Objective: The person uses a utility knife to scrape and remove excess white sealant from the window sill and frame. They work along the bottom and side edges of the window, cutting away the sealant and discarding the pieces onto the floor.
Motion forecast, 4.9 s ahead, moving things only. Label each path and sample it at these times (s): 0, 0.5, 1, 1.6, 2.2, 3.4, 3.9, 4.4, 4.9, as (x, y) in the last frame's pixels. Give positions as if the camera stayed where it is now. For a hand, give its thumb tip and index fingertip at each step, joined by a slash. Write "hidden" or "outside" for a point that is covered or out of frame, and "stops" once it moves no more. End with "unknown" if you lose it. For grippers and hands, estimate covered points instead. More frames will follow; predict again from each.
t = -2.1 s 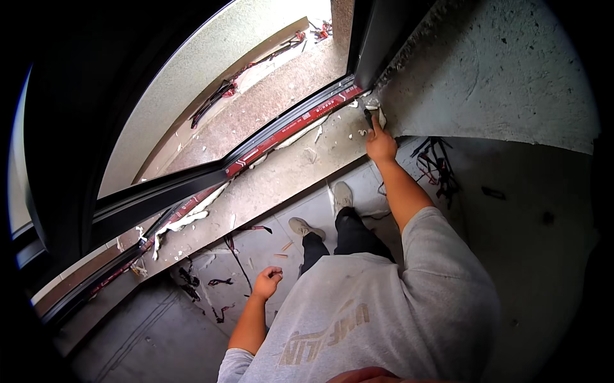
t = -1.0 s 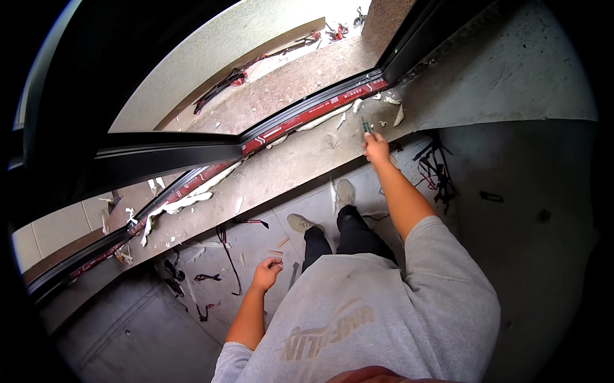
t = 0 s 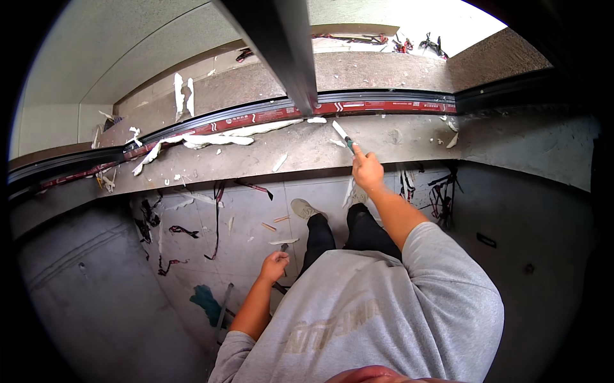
green utility knife: (345, 139) (343, 134) (371, 137) (371, 135) (309, 190) (183, 136) (200, 133) (271, 118) (344, 113)
left hand: (287, 260)/(288, 257) (265, 257)/(266, 255) (275, 258)/(276, 254) (289, 251)/(290, 247) (289, 252)/(289, 248) (287, 267)/(290, 268) (281, 267)/(282, 266) (293, 268)/(296, 266) (318, 262)/(318, 260)
right hand: (355, 160)/(356, 145) (346, 152)/(348, 139) (372, 152)/(376, 141) (375, 153)/(379, 139) (321, 202)/(319, 187) (187, 136)/(185, 129) (216, 133)/(204, 129) (290, 124)/(272, 116) (373, 119)/(354, 109)

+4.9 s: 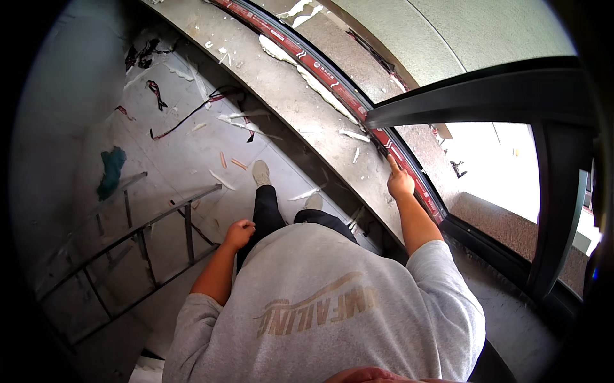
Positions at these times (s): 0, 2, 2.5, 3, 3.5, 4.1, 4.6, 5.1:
green utility knife: (382, 150) (291, 80) (347, 137) (373, 240) (323, 248) (323, 232) (317, 177) (270, 71)
long white sealant strip: (328, 97) (328, 97) (328, 97) (328, 97) (321, 121) (246, 129) hidden hidden
thick white sealant strip: (275, 51) (275, 51) (275, 51) (275, 51) (275, 51) (285, 62) (258, 116) (206, 151)
left hand: (253, 227)/(253, 226) (194, 196)/(196, 194) (211, 199)/(212, 197) (243, 137)/(242, 136) (308, 98)/(314, 97) (274, 47)/(266, 42) (261, 96)/(265, 81) (177, 154)/(172, 148)
right hand: (394, 173)/(390, 155) (286, 92)/(295, 81) (342, 148)/(352, 138) (364, 246)/(373, 244) (314, 253)/(317, 254) (314, 238)/(317, 242) (306, 184)/(315, 186) (271, 93)/(278, 79)

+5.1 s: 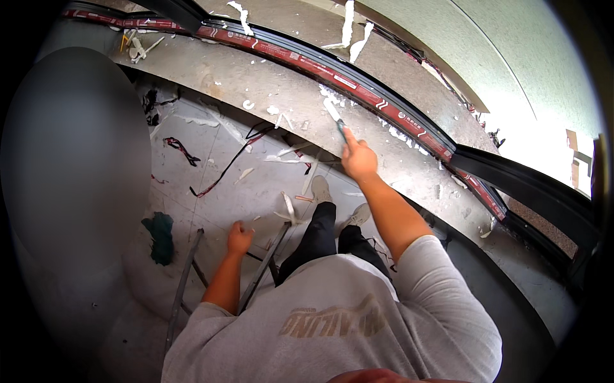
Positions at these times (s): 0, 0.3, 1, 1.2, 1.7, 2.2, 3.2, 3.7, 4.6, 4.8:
green utility knife: (339, 122) (338, 112) (407, 161) (386, 153) (377, 139) (454, 209) (437, 190) (371, 138) (359, 142) (234, 147)
left hand: (254, 231)/(243, 223) (276, 252)/(271, 249) (284, 261)/(282, 260) (290, 263)/(288, 262) (307, 265)/(303, 261) (302, 273)/(298, 270) (283, 278)/(281, 277) (220, 228)/(219, 224) (214, 237)/(214, 235) (218, 239)/(216, 236)
right hand: (349, 149)/(351, 130) (346, 141)/(346, 122) (399, 179)/(410, 164) (376, 180)/(383, 163) (379, 161)/(382, 144) (442, 211)/(451, 205) (426, 195)/(437, 191) (362, 157)/(375, 144) (343, 149)/(360, 142) (250, 156)/(248, 137)

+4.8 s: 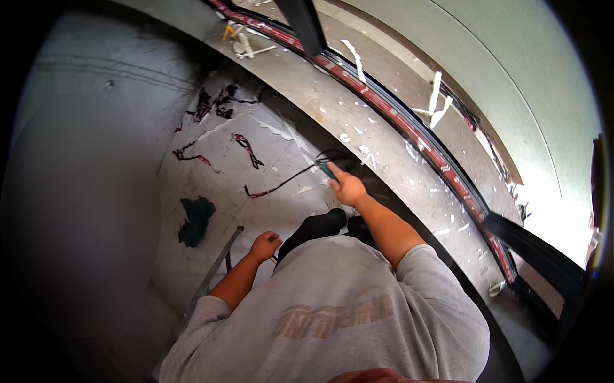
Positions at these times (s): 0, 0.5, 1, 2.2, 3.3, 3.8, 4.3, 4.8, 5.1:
green utility knife: (324, 168) (315, 121) (257, 32) (288, 44) (310, 84) (315, 82) (385, 178) (250, 84) (260, 61)
left hand: (279, 240)/(277, 237) (259, 223)/(258, 224) (225, 190)/(227, 191) (230, 188)/(232, 189) (224, 154)/(224, 156) (184, 132)/(185, 134) (200, 136)/(201, 136) (196, 120)/(197, 119) (191, 107)/(192, 108)
right hand: (336, 180)/(338, 163) (319, 131)/(321, 118) (264, 35)/(260, 29) (301, 54)/(295, 43) (310, 96)/(321, 88) (311, 96)/(322, 87) (374, 174)/(388, 181) (251, 96)/(258, 86) (251, 69)/(258, 65)

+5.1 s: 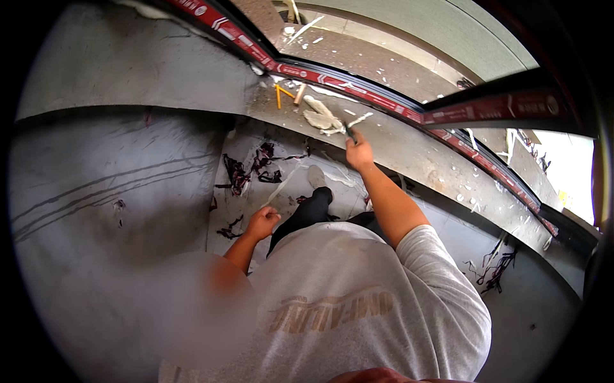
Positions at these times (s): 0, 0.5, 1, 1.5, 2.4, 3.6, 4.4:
green utility knife: (348, 132) (331, 117) (317, 103) (382, 129) (339, 132) (290, 79) (326, 98)
left hand: (279, 215)/(275, 213) (255, 200)/(253, 200) (256, 218)/(254, 218) (255, 213)/(256, 212) (282, 206)/(280, 207) (276, 223)/(276, 226) (285, 213)/(283, 213)
right hand: (343, 147)/(344, 137) (336, 134)/(337, 118) (321, 120)/(323, 105) (378, 145)/(387, 133) (351, 132)/(349, 127) (308, 85)/(296, 75) (332, 108)/(335, 99)

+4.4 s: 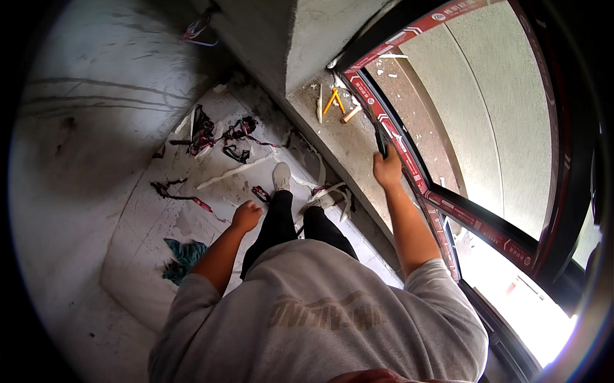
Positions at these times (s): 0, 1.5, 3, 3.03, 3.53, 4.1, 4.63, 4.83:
green utility knife: (380, 139) (392, 214) (340, 115) (339, 111) (332, 93) (362, 134) (366, 228) (362, 228)
small wooden block: (352, 114) (277, 160) hidden hidden hidden hidden hidden hidden
bunch of yellow sticks: (335, 101) (335, 101) (257, 147) (251, 152) (236, 163) stops
small white sealant chunk: hidden (340, 83) (340, 83) (340, 83) (340, 83) (340, 83) (338, 77) (344, 96)
left hand: (263, 211)/(258, 209) (304, 171)/(299, 160) (262, 157)/(256, 149) (256, 165)/(248, 158) (262, 227)/(255, 225) (277, 192)/(272, 189) (336, 81)/(333, 80) (340, 80)/(338, 83)
right hand: (381, 152)/(386, 144) (389, 222)/(392, 229) (341, 130)/(350, 124) (339, 125)/(347, 117) (331, 109)/(338, 96) (361, 148)/(369, 136) (363, 237)/(369, 229) (361, 238)/(366, 231)

